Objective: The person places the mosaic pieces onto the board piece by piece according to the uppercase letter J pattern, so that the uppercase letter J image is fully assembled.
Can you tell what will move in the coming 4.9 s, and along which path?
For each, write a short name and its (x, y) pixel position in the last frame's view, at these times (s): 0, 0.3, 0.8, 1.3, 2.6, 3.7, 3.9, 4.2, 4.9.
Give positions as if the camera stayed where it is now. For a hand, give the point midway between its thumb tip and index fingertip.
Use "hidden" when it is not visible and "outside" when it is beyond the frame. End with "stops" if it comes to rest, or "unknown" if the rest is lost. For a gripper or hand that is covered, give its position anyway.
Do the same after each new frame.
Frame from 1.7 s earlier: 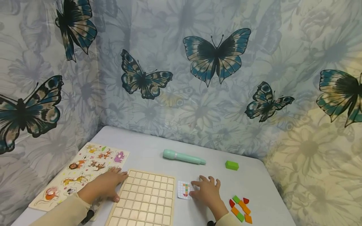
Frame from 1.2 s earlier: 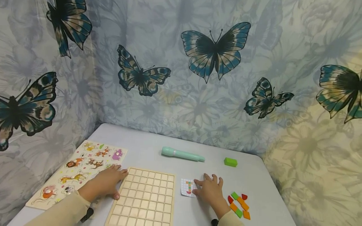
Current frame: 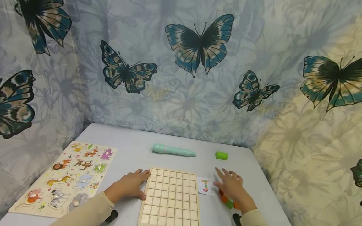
orange square tile: (236, 198) (236, 198) (236, 196) hidden (166, 177) stops
orange square tile: (232, 192) (232, 192) (232, 192) (232, 192) (232, 192) (231, 189) (231, 190) (230, 191) (188, 180)
right hand: (221, 178) (242, 186) (243, 201) unknown

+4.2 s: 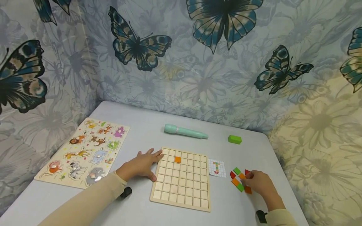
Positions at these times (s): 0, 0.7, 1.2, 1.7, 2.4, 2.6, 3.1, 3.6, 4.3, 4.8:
orange square tile: (242, 176) (199, 163) (192, 162) stops
green square tile: (237, 171) (237, 171) (237, 171) (237, 171) (237, 171) (236, 171) (213, 163) (186, 160) stops
right hand: (251, 182) (207, 166) (198, 164) (212, 162) (245, 176) (245, 175) (220, 166) (194, 162) (197, 162) (244, 182)

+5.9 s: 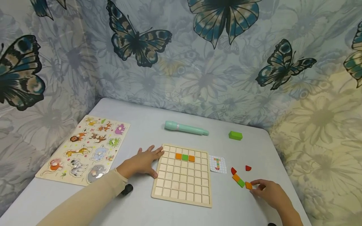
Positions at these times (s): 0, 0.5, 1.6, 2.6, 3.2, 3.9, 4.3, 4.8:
orange square tile: (248, 186) (216, 170) (184, 164) stops
green square tile: (242, 183) (242, 183) (242, 183) (241, 183) (200, 171) (185, 171) stops
right hand: (256, 189) (224, 173) (192, 166) (249, 189) (208, 174) (193, 172) (201, 171) (244, 183)

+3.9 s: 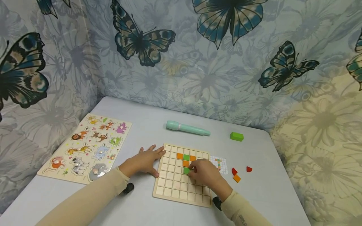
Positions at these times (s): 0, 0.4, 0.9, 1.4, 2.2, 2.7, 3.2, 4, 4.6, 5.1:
orange square tile: (236, 178) (236, 178) (236, 177) (235, 178) (186, 179) stops
red quarter-circle tile: (234, 171) (234, 171) (234, 171) (234, 171) (234, 171) (234, 171) (234, 170) (233, 172) (190, 186) (184, 186)
right hand: (194, 172) (203, 172) (245, 183) (238, 182) (192, 182) (191, 181) (237, 174) (237, 175) (195, 188) (190, 188)

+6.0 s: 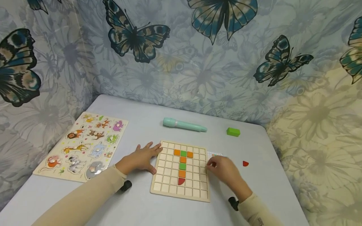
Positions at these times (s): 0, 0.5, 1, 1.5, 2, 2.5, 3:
red quarter-circle tile: (245, 163) (242, 165) (239, 167) (204, 168) (173, 181) stops

